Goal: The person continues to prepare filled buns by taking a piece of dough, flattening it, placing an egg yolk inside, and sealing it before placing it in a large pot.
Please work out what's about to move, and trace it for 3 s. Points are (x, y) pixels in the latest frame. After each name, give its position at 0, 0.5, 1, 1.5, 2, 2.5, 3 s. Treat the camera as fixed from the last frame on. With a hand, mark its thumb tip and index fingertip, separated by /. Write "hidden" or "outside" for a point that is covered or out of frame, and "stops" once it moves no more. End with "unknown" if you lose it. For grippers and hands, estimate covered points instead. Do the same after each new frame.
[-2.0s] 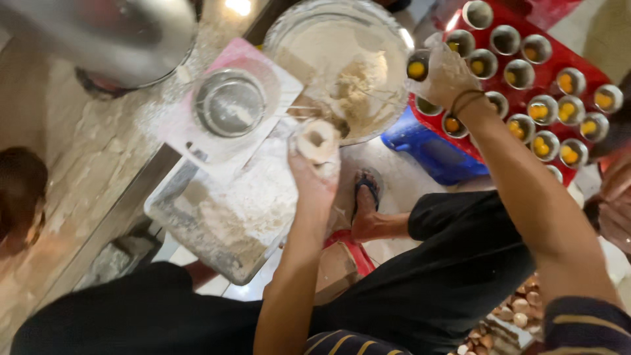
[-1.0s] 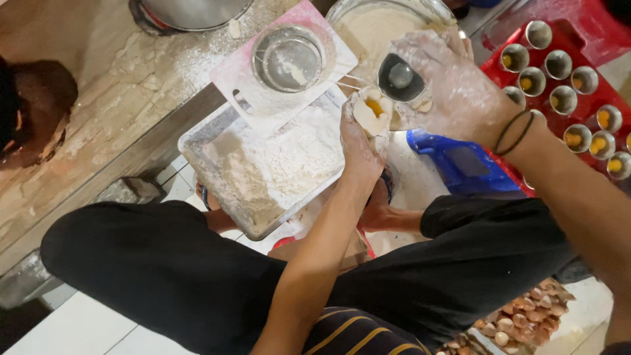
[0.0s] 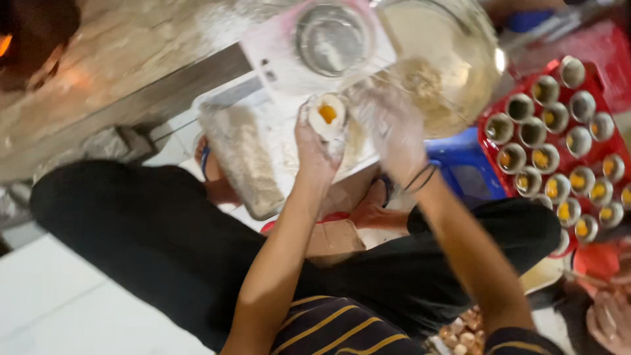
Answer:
dough bun with egg filling: (326, 115) (316, 112) (315, 116) (316, 124) (279, 117) (282, 121) (294, 119)
left hand: (317, 102)/(326, 103) (306, 97)/(318, 95) (309, 96)/(321, 99) (308, 100)/(322, 97) (259, 105)/(275, 102) (275, 105)/(290, 96) (288, 103)/(300, 98)
right hand: (364, 113)/(366, 105) (328, 135)/(328, 120) (318, 129)/(323, 108) (298, 130)/(307, 119) (298, 140)/(296, 126) (290, 131)/(290, 126) (268, 122)/(278, 110)

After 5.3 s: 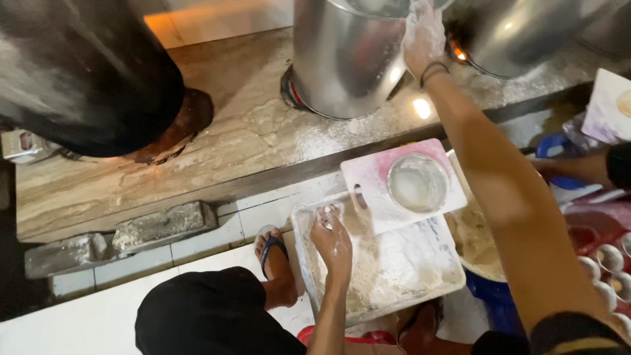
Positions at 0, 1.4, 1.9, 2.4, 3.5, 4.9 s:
dough bun with egg filling: hidden hidden (499, 213) (500, 232) (348, 240) (367, 241)
dough-covered metal scoop: hidden (454, 233) (507, 230) (518, 240) (489, 241) (489, 241)
left hand: (329, 213)/(340, 223) (374, 272)/(360, 259) (433, 244)/(432, 231) (494, 209)/(509, 214) (339, 219)/(354, 215) (360, 225)/(365, 223)
right hand: (414, 43)/(412, 27) (457, 234)/(454, 227) (520, 255)/(516, 242) (546, 264)/(546, 259) (397, 252)/(392, 256) (405, 235)/(407, 220)

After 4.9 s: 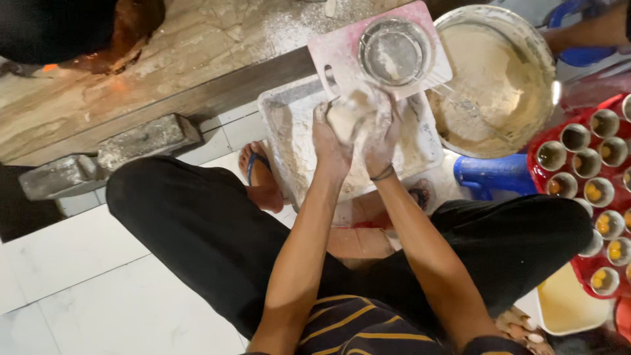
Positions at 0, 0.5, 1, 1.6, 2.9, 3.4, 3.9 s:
dough bun with egg filling: (343, 119) (327, 128) (360, 126) (365, 123) (366, 81) (380, 66) (396, 87)
left hand: (333, 100)/(340, 101) (317, 112)/(326, 117) (345, 103)/(361, 99) (352, 99)/(365, 94) (336, 77)/(357, 55) (401, 92)/(348, 35) (370, 68)/(365, 64)
right hand: (383, 108)/(386, 93) (345, 152)/(347, 144) (372, 139)/(366, 114) (371, 129)/(369, 101) (367, 144)/(364, 130) (368, 122)/(369, 110) (391, 111)/(394, 88)

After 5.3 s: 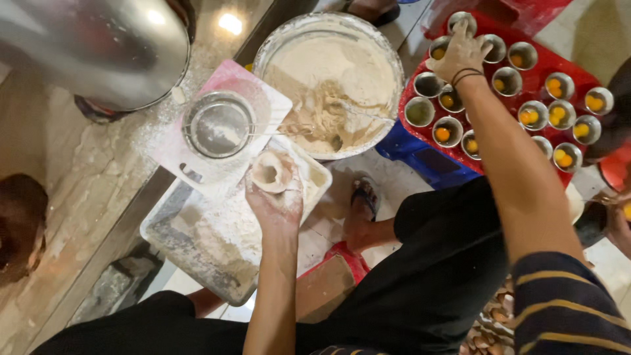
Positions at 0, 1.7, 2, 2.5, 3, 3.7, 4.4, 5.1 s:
dough bun with egg filling: (270, 173) (300, 156) (266, 191) (217, 203) (203, 211) (193, 227) (197, 211) (210, 210)
small metal cup: (442, 49) hidden (433, 58) stops
left hand: (259, 170)/(264, 162) (286, 147)/(295, 141) (250, 184)/(257, 181) (215, 190)/(223, 184) (203, 195)/(215, 186) (189, 204)/(198, 196) (178, 216)/(184, 203) (202, 199)/(210, 187)

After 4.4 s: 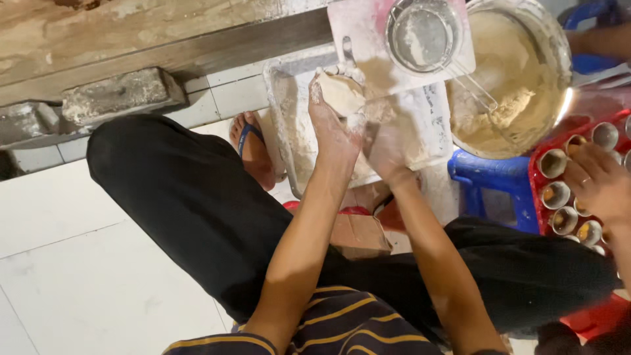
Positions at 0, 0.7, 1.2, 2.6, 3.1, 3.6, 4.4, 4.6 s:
dough bun with egg filling: (340, 93) (366, 103) (372, 104) (410, 44) outside outside hidden hidden
metal mesh strainer with wire handle: (422, 35) (422, 35) (422, 35) (422, 35) outside outside outside (420, 41)
left hand: (322, 83)/(335, 76) (350, 85)/(366, 81) (362, 88)/(376, 87) (401, 21)/(426, 24) (315, 62)/(314, 32) (300, 68)/(312, 72) (342, 78)/(338, 90) (374, 107)/(365, 126)
right hand: (363, 124)/(368, 135) (385, 131)/(395, 113) (377, 114)/(386, 98) (459, 103)/(455, 101) (415, 85)/(411, 78) outside outside (463, 100)/(462, 92)

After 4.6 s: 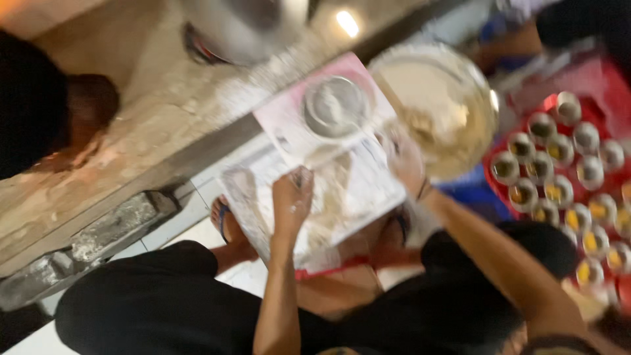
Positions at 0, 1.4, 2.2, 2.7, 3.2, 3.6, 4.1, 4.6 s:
lump of dough: hidden (401, 147) (442, 114) (349, 128) (285, 184) (308, 179) (317, 189) (328, 179)
dough-covered metal scoop: hidden (434, 151) (505, 117) (445, 139) (416, 147) stops
left hand: (308, 176)/(308, 193) (365, 187)/(362, 179) (425, 98)/(442, 94) (327, 109)/(351, 104) (269, 166)/(283, 164) (297, 168)/(313, 164) (304, 174)/(315, 171) (306, 166)/(319, 168)
right hand: (386, 140)/(384, 133) (432, 153)/(432, 156) (492, 126)/(491, 124) (455, 152)/(450, 147) (318, 203)/(312, 185) (321, 174)/(315, 160) (346, 176)/(339, 157) (338, 168)/(334, 150)

